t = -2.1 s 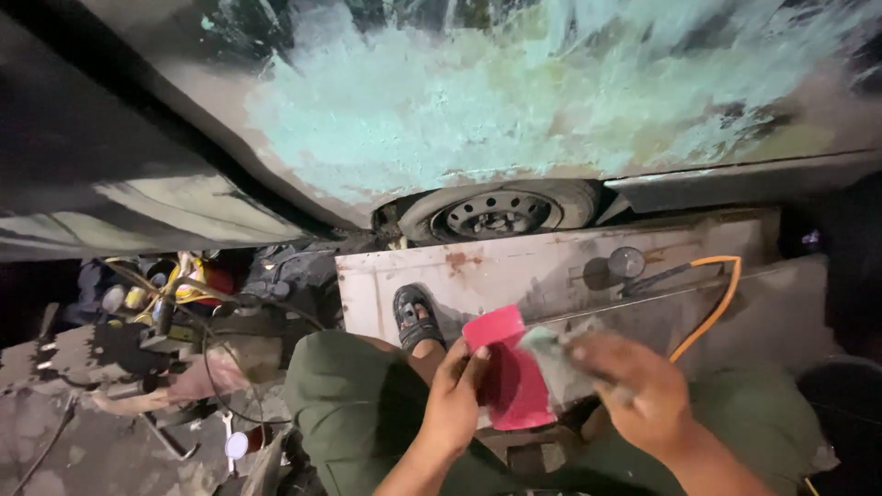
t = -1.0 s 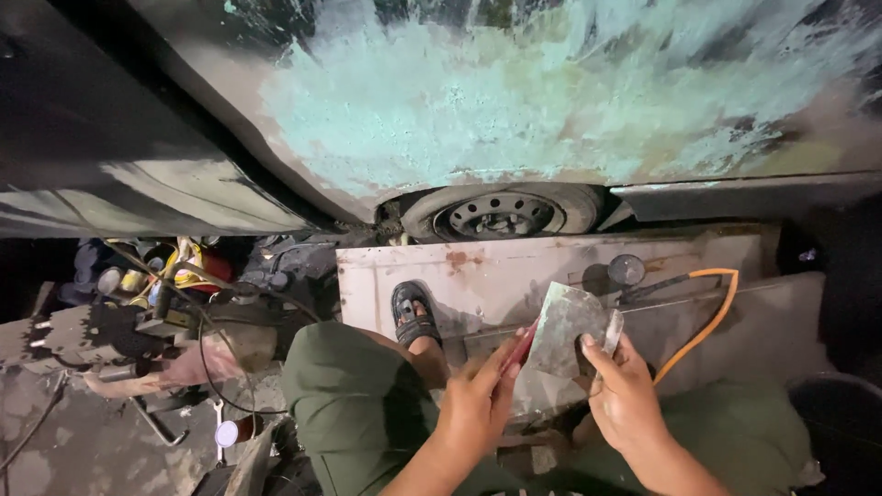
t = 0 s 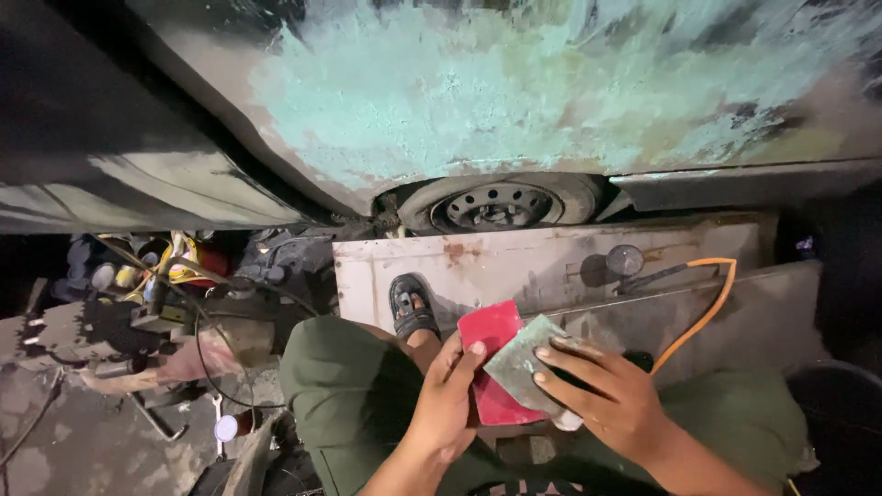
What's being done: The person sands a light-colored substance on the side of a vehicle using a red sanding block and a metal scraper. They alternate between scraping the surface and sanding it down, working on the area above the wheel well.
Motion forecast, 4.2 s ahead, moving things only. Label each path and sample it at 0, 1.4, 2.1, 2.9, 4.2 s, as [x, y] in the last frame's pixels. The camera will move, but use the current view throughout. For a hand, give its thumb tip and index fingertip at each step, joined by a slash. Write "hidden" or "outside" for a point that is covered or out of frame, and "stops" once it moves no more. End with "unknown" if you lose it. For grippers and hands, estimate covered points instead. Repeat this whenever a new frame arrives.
red flat sanding block: [496, 361] [514, 351] [524, 313] [504, 311] [475, 198]
metal scraper: [532, 366] [571, 333] [590, 316] [599, 269] [727, 66]
left hand: [478, 338]/[495, 322] [489, 332]/[502, 325] [507, 339]/[515, 302] [487, 303]/[498, 305] [452, 195]/[450, 199]
right hand: [557, 388]/[539, 373] [602, 354]/[594, 353] [612, 331]/[614, 331] [614, 288]/[629, 315] [719, 74]/[711, 67]

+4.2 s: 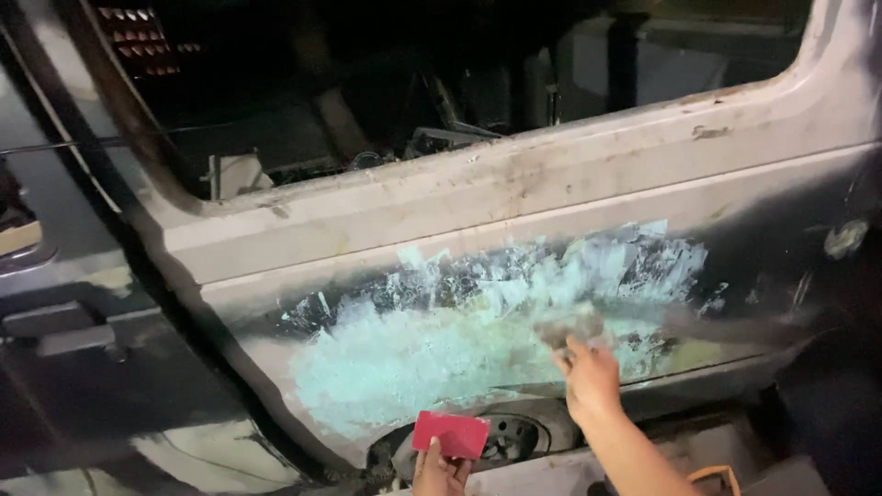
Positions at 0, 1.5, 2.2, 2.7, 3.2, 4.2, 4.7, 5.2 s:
red flat sanding block: [451, 434] [447, 400] [455, 404] [457, 387] [443, 335] outside [439, 421] [418, 329]
metal scraper: [571, 331] [541, 313] [536, 319] [614, 424] outside [456, 379] outside outside
left hand: [432, 433]/[432, 438] [431, 408]/[424, 410] [438, 413]/[432, 413] [447, 396]/[445, 393] [432, 349]/[424, 343] outside [443, 449]/[452, 421] [414, 353]/[412, 348]
right hand: [566, 336]/[565, 331] [551, 316]/[549, 302] [539, 315]/[539, 313] [621, 431]/[616, 434] outside [478, 411]/[440, 382] outside outside

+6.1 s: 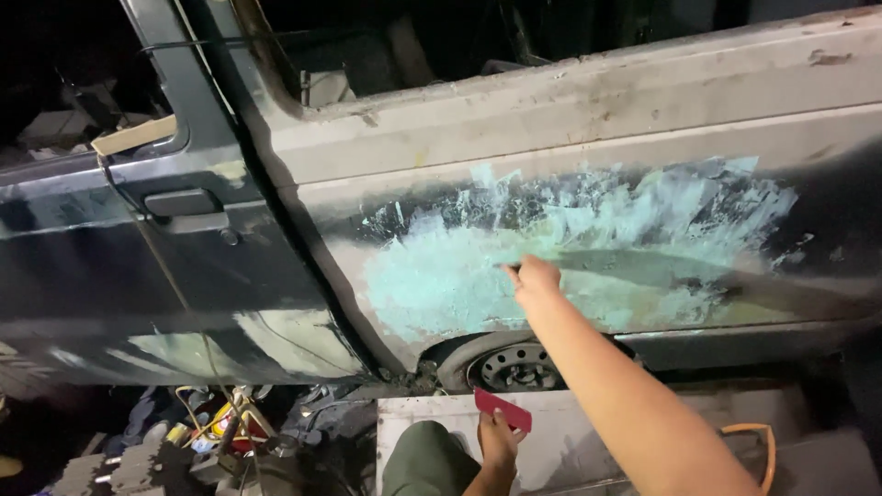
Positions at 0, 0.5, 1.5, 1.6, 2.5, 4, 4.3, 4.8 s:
red flat sanding block: [503, 409] [414, 249] [479, 241] [484, 263] [544, 401] [512, 383] [537, 391] [546, 440]
metal scraper: [510, 267] [624, 202] [573, 259] [574, 288] [550, 377] [586, 422] [601, 421] [605, 400]
left hand: [494, 407]/[494, 403] [416, 274]/[414, 241] [480, 258]/[490, 237] [483, 279]/[494, 256] [518, 374]/[530, 371] [489, 371]/[499, 362] [528, 399]/[528, 378] [532, 453]/[541, 424]
right hand: [525, 262]/[519, 262] [643, 226]/[637, 187] [564, 278]/[557, 261] [565, 307]/[557, 290] [601, 397]/[559, 380] [615, 439]/[596, 426] [612, 415]/[624, 415] [625, 407]/[637, 440]

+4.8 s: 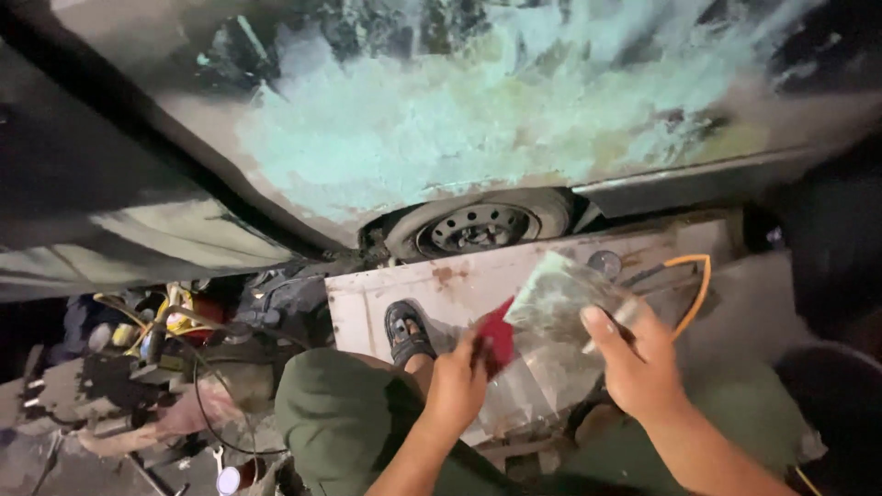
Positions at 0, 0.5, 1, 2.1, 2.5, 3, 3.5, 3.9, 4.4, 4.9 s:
red flat sanding block: [495, 336] [465, 331] [520, 333] [485, 318] [507, 363] [496, 373] [481, 393] [478, 378] stops
metal scraper: [565, 303] [540, 335] [552, 323] [553, 329] [597, 308] [555, 306] [544, 336] [549, 367] [556, 382] [572, 360]
left hand: [479, 352]/[489, 318] [440, 325]/[441, 309] [483, 356]/[513, 327] [470, 343]/[472, 312] [489, 379]/[515, 359] [485, 408]/[505, 399] [474, 406]/[479, 402] [462, 398]/[473, 391] [469, 387]/[465, 386] [463, 389]/[474, 387]
right hand: [589, 313]/[599, 347] [588, 359]/[546, 343] [559, 322]/[554, 315] [566, 324]/[580, 312] [623, 309]/[635, 320] [571, 291]/[568, 275] [556, 326]/[554, 302] [561, 357]/[558, 338] [570, 366]/[590, 370] [581, 346]/[594, 343]

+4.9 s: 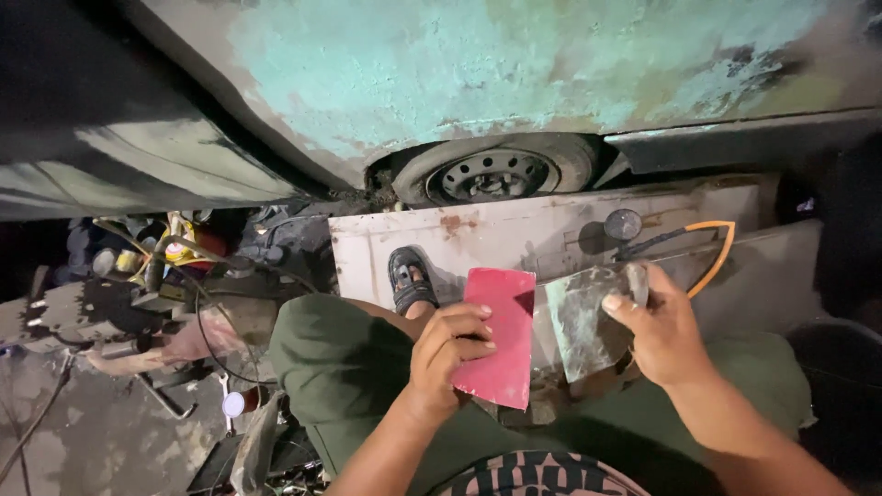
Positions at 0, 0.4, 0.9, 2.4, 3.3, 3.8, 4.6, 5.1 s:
red flat sanding block: [498, 336] [498, 331] [498, 325] [488, 306] [489, 299] [484, 298] [479, 297] [510, 342]
metal scraper: [593, 320] [572, 354] [563, 387] [591, 348] [582, 351] [578, 348] [611, 342] [598, 330]
left hand: [479, 344]/[490, 343] [479, 343]/[491, 346] [479, 341]/[488, 342] [490, 322]/[511, 310] [500, 317]/[517, 310] [486, 309]/[506, 303] [484, 308]/[493, 298] [485, 314]/[504, 323]
right hand: [605, 306]/[619, 304] [591, 337]/[592, 321] [573, 364]/[566, 348] [605, 341]/[615, 338] [589, 341]/[594, 326] [592, 338]/[601, 328] [629, 328]/[630, 322] [597, 345]/[596, 326]

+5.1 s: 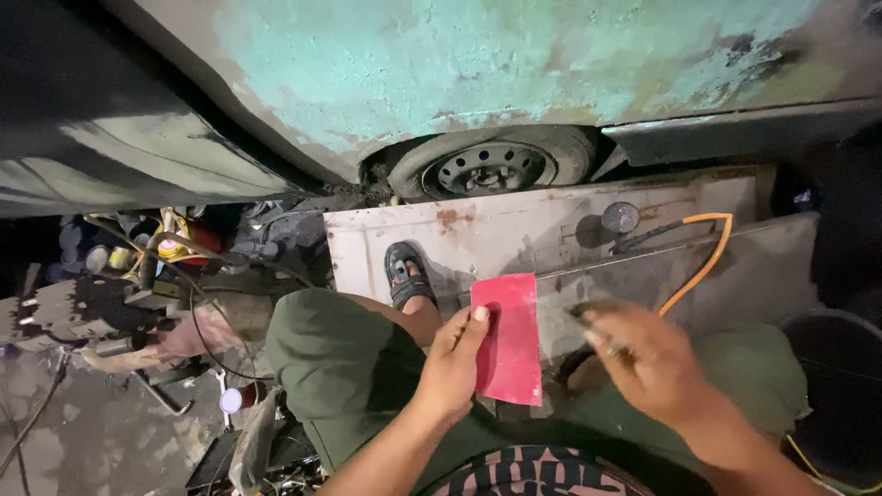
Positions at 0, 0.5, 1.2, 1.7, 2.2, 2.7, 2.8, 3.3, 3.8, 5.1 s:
red flat sanding block: [507, 339] [512, 335] [520, 330] [514, 339] [507, 339] [473, 306] [487, 314] [532, 348] [531, 345] [542, 318]
metal scraper: [595, 325] [599, 296] [568, 319] [558, 336] [557, 340] [595, 309] [603, 309] [582, 321] [589, 327] [583, 287]
left hand: [481, 310]/[501, 319] [482, 310]/[501, 311] [494, 318]/[494, 297] [496, 320]/[499, 302] [491, 325]/[491, 307] [468, 317]/[484, 321] [484, 323]/[486, 330] [514, 355]/[530, 333] [502, 367]/[526, 334] [498, 347]/[543, 310]
right hand: [595, 341]/[594, 321] [623, 302]/[631, 278] [576, 340]/[568, 307] [581, 371]/[563, 343] [574, 384]/[555, 349] [605, 334]/[627, 354] [615, 334]/[627, 346] [592, 325]/[585, 318] [606, 328]/[642, 359] [588, 295]/[610, 318]

